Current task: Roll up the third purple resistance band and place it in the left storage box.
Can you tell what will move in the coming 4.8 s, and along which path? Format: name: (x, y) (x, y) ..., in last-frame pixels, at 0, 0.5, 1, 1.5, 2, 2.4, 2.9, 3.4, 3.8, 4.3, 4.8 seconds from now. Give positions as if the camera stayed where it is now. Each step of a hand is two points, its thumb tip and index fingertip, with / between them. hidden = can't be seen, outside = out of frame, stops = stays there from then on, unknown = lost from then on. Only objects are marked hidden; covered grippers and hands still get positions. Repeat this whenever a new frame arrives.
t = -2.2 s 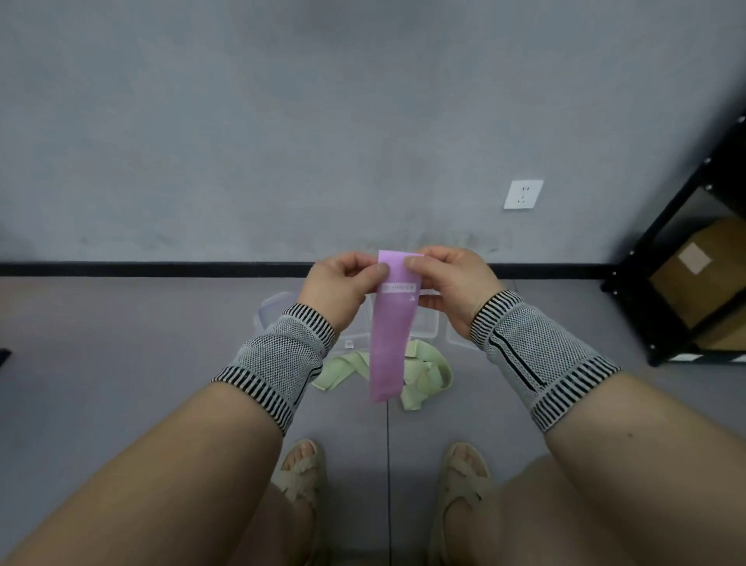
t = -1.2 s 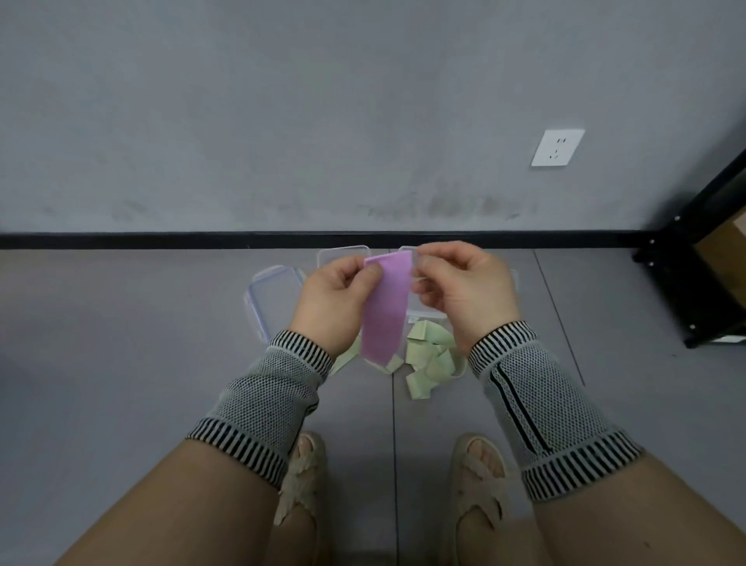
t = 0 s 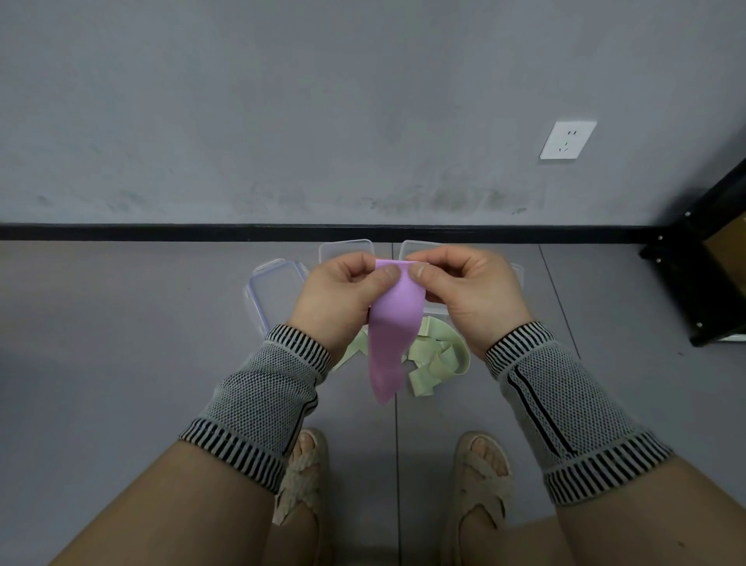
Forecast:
purple resistance band: (394, 321) (398, 320) (396, 326) (395, 320) (393, 335) (398, 318) (397, 335) (403, 320) (406, 330) (396, 318) (410, 320)
left hand: (394, 270)/(400, 272) (401, 274)/(409, 278) (392, 275)/(409, 279) (389, 259)/(399, 282) (406, 265)/(406, 283) (406, 269)/(408, 280) (397, 279)/(403, 275) (396, 285)/(404, 273) (411, 278)/(406, 272) (399, 273)/(394, 266) (401, 280)/(398, 265)
right hand: (408, 269)/(404, 262) (407, 271)/(403, 268) (413, 277)/(398, 269) (409, 276)/(390, 275) (420, 265)/(403, 262) (406, 267)/(408, 281) (406, 278)/(409, 276) (406, 285)/(410, 276) (409, 275)/(415, 271) (407, 266)/(406, 263) (409, 275)/(413, 271)

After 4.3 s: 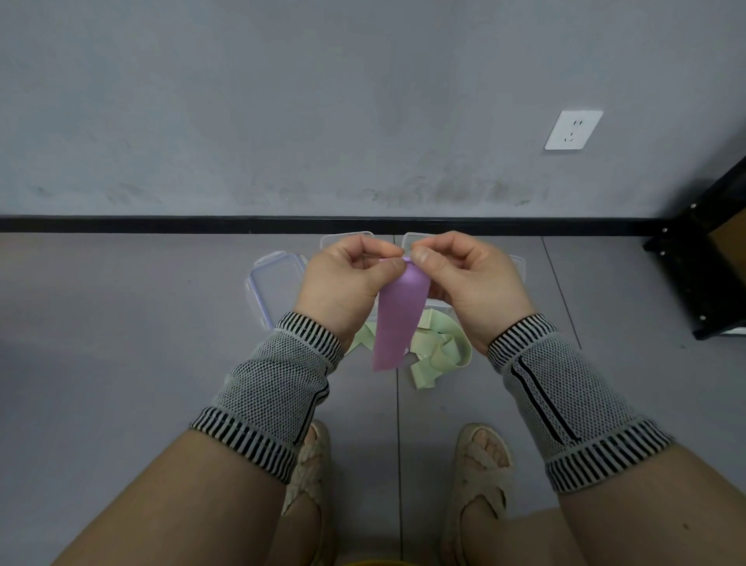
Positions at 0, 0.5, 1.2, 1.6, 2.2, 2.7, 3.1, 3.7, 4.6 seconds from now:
purple resistance band: (400, 310) (414, 312) (400, 316) (410, 305) (408, 303) (415, 312) (411, 300) (401, 319) (414, 293)
left hand: (403, 264)/(398, 257) (405, 272)/(403, 256) (400, 268)/(398, 261) (398, 271)/(396, 261) (397, 265)/(397, 257) (402, 267)/(401, 254) (406, 264)/(406, 256) (411, 280)/(395, 260) (402, 262)/(417, 255)
right hand: (411, 258)/(411, 255) (414, 267)/(417, 263) (414, 267)/(421, 251) (417, 262)/(416, 257) (418, 265)/(422, 250) (418, 264)/(415, 256) (420, 265)/(423, 257) (423, 276)/(412, 273) (429, 282)/(421, 274)

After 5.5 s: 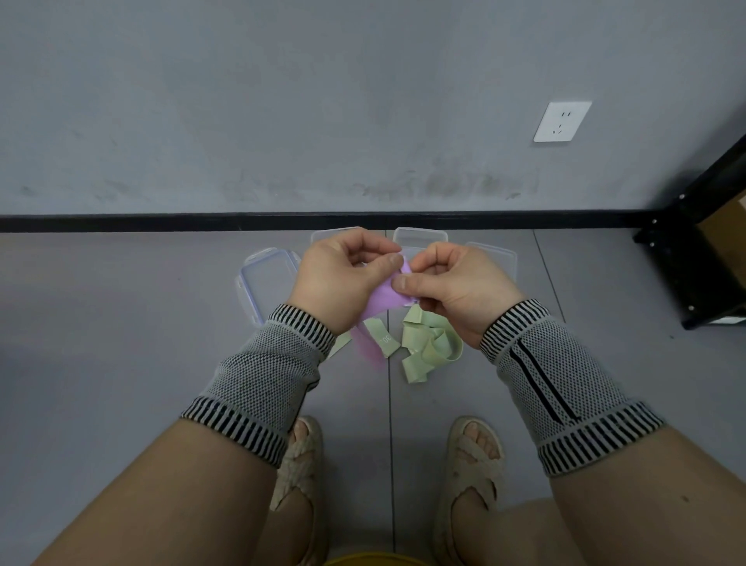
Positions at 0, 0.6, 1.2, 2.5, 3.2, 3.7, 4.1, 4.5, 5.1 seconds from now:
purple resistance band: (385, 299) (393, 291) (395, 280) (388, 294) (389, 287) (380, 303) (380, 294) (383, 296) (365, 290)
left hand: (400, 257)/(400, 253) (397, 261)/(394, 262) (389, 256)/(387, 267) (390, 268)/(381, 276) (386, 253)/(380, 280) (407, 258)/(396, 281) (394, 255)/(389, 275) (380, 268)/(372, 286) (383, 257)/(381, 268)
right hand: (390, 285)/(409, 272) (411, 276)/(402, 269) (408, 274)/(416, 266) (405, 283)/(398, 263) (399, 285)/(414, 272) (379, 300)/(407, 277) (392, 284)/(381, 273) (406, 281)/(401, 271) (378, 314)/(377, 238)

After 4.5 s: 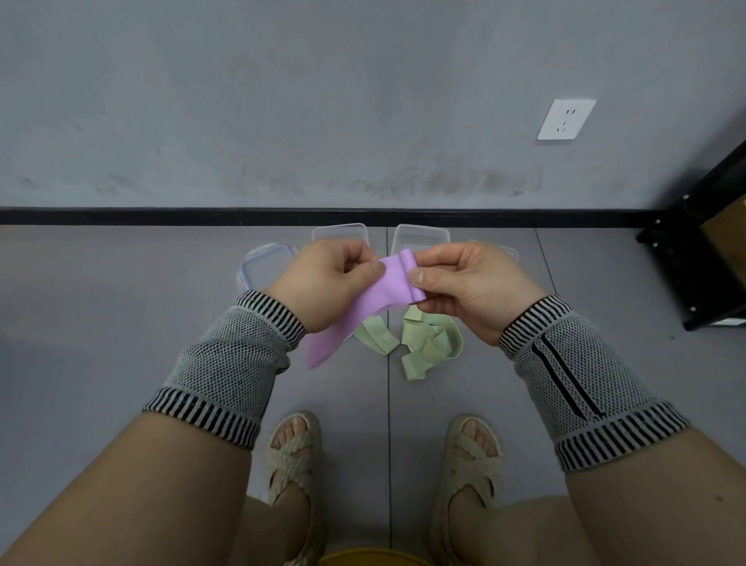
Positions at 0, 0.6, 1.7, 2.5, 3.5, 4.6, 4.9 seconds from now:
purple resistance band: (382, 292) (364, 285) (373, 280) (375, 283) (370, 285) (380, 282) (376, 280)
left hand: (380, 264)/(372, 281) (383, 252)/(381, 263) (377, 252)/(357, 270) (405, 264)/(375, 262) (394, 256)/(381, 264) (404, 254)/(385, 243) (392, 249)/(372, 233)
right hand: (406, 277)/(401, 267) (377, 309)/(377, 233) (391, 298)/(390, 244) (395, 278)/(385, 236) (388, 282)/(379, 240) (385, 285)/(387, 246) (392, 275)/(381, 233)

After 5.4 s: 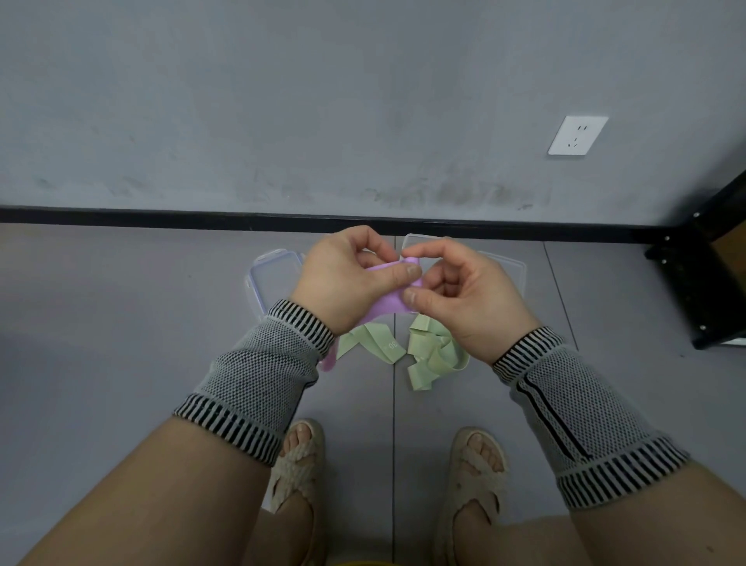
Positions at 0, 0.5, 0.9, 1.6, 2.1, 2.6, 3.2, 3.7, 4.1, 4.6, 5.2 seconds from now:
purple resistance band: (390, 299) (392, 296) (400, 280) (393, 282) (396, 291) (395, 298) (394, 297) (401, 291) (406, 287) (403, 288) (399, 300)
left hand: (420, 269)/(396, 265) (413, 264)/(395, 261) (396, 266)/(380, 278) (412, 257)/(394, 268) (396, 270)/(392, 280) (419, 268)/(395, 280) (411, 268)/(398, 277) (392, 262)/(380, 287) (401, 263)/(389, 276) (411, 257)/(398, 269) (416, 269)/(406, 277)
right hand: (399, 294)/(401, 257) (407, 288)/(401, 246) (414, 284)/(410, 246) (404, 290)/(405, 241) (414, 296)/(405, 246) (402, 305)/(403, 256) (410, 292)/(399, 250) (419, 289)/(408, 251) (425, 286)/(414, 249) (409, 285)/(415, 252) (408, 291)/(400, 262)

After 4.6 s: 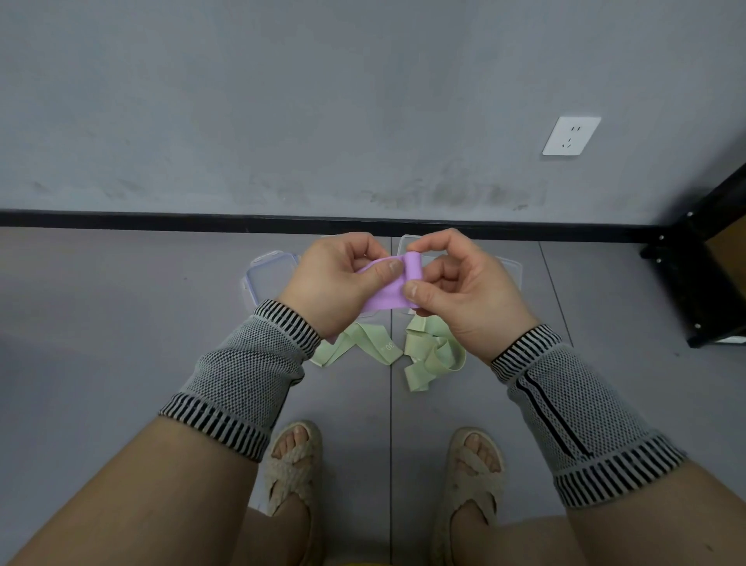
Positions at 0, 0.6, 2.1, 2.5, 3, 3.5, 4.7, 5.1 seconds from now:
purple resistance band: (395, 289) (391, 302) (410, 267) (411, 297) (404, 300) (404, 299) (394, 289) (391, 294)
left hand: (403, 258)/(390, 271) (408, 271)/(399, 279) (360, 254)/(355, 263) (368, 236)/(392, 238) (400, 241)/(392, 290) (397, 247)/(395, 294) (413, 268)/(405, 280) (407, 263)/(397, 281)
right hand: (401, 287)/(407, 254) (401, 292)/(393, 263) (439, 268)/(442, 254) (406, 293)/(401, 273) (421, 287)/(416, 272) (414, 294)/(410, 277) (388, 305)/(405, 265) (390, 322)/(394, 258)

